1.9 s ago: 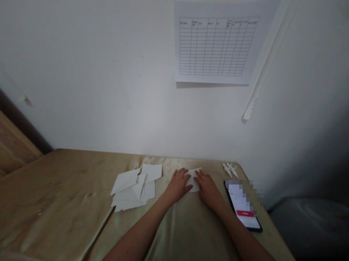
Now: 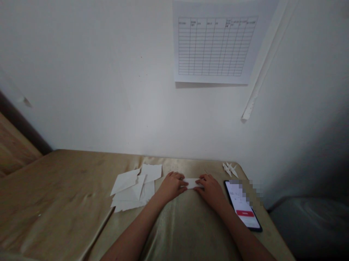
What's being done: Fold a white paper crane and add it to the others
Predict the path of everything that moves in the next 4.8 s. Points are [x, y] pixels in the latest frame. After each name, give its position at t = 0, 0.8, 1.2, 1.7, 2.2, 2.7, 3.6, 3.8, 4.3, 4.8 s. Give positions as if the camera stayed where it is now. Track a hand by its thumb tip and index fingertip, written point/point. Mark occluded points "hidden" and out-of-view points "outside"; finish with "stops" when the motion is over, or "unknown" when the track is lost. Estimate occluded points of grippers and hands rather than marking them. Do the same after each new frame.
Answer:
left hand: [186, 189]/[188, 186] [186, 188]/[189, 183] [186, 187]/[189, 183] [187, 187]/[189, 182] [187, 184]/[188, 183] [188, 184]/[188, 182] [187, 187]/[188, 182] [185, 187]/[188, 182] [190, 186]/[188, 180] [193, 186]/[188, 180]
right hand: [197, 188]/[196, 183] [198, 185]/[196, 180] [200, 184]/[199, 181] [200, 184]/[199, 182] [200, 181]/[199, 183] [200, 182]/[200, 183] [205, 184]/[203, 180] [206, 184]/[203, 180] [201, 184]/[203, 180] [199, 185]/[202, 179]

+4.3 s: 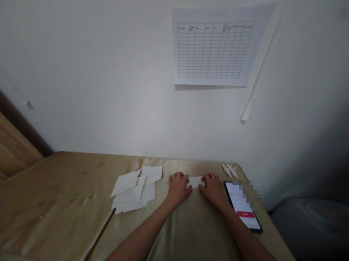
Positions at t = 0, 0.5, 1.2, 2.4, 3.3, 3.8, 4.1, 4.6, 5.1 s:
left hand: [190, 187]/[188, 182] [194, 188]/[188, 181] [184, 190]/[187, 182] [192, 188]/[188, 181] [183, 189]/[185, 181] [185, 188]/[185, 177] [186, 189]/[186, 177] [185, 187]/[188, 175] [186, 177]/[186, 179]

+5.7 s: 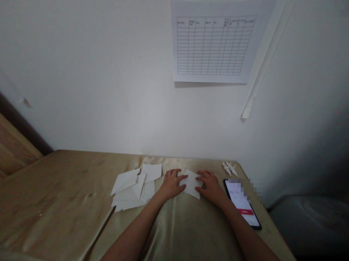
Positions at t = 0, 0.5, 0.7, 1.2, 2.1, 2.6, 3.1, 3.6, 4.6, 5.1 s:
left hand: [185, 187]/[187, 176] [182, 182]/[186, 178] [185, 187]/[188, 184] [189, 201]/[191, 186] [185, 193]/[187, 192] [184, 183]/[186, 182] [186, 188]/[189, 183] [186, 188]/[188, 186] stops
right hand: [198, 189]/[196, 180] [204, 187]/[194, 181] [203, 188]/[195, 181] [207, 185]/[197, 181] [199, 187]/[196, 185] [200, 183]/[197, 183] [202, 180]/[198, 178] stops

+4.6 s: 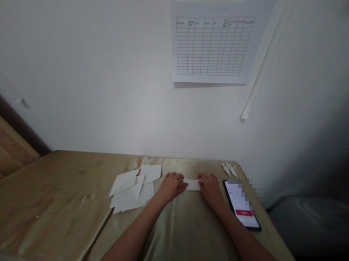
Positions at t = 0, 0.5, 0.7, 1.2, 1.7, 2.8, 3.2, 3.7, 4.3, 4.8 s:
right hand: [202, 182]/[197, 179] [202, 182]/[197, 179] [201, 182]/[197, 179] [202, 182]/[197, 179] [201, 181]/[197, 179] [197, 188]/[199, 182] [201, 190]/[202, 177] [204, 192]/[201, 179] [207, 187]/[204, 177] [209, 187]/[201, 176]

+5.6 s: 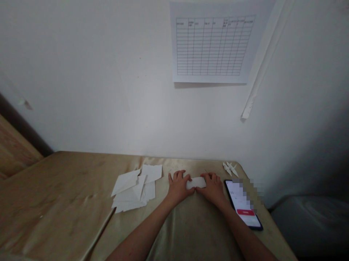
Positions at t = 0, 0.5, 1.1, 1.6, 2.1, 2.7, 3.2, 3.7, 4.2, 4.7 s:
left hand: [194, 191]/[191, 181] [191, 192]/[191, 181] [183, 194]/[188, 180] [187, 190]/[188, 180] [194, 190]/[189, 180] [185, 193]/[188, 180] [182, 192]/[189, 180] [188, 192]/[190, 179] [187, 189]/[190, 179] [191, 193]/[189, 180]
right hand: [197, 188]/[202, 176] [203, 187]/[203, 176] [210, 186]/[203, 176] [200, 185]/[202, 176] [198, 188]/[202, 177] [207, 188]/[203, 176] [208, 188]/[202, 177] [204, 189]/[200, 180] [200, 187]/[200, 187] [200, 184]/[199, 186]

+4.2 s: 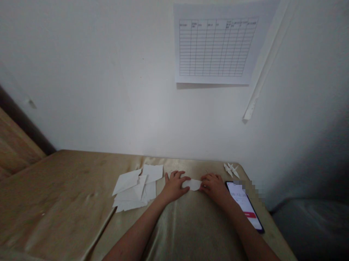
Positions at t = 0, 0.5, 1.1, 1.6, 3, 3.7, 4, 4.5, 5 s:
left hand: [188, 190]/[190, 180] [192, 194]/[190, 180] [191, 195]/[190, 181] [193, 193]/[189, 183] [192, 188]/[189, 182] [193, 194]/[191, 181] stops
right hand: [201, 188]/[200, 188] [201, 185]/[200, 187] [201, 184]/[199, 185] [200, 184]/[199, 185] [200, 185]/[199, 184] [200, 185]/[199, 184] [197, 189]/[199, 184] [203, 186]/[201, 182] [209, 183]/[202, 180]

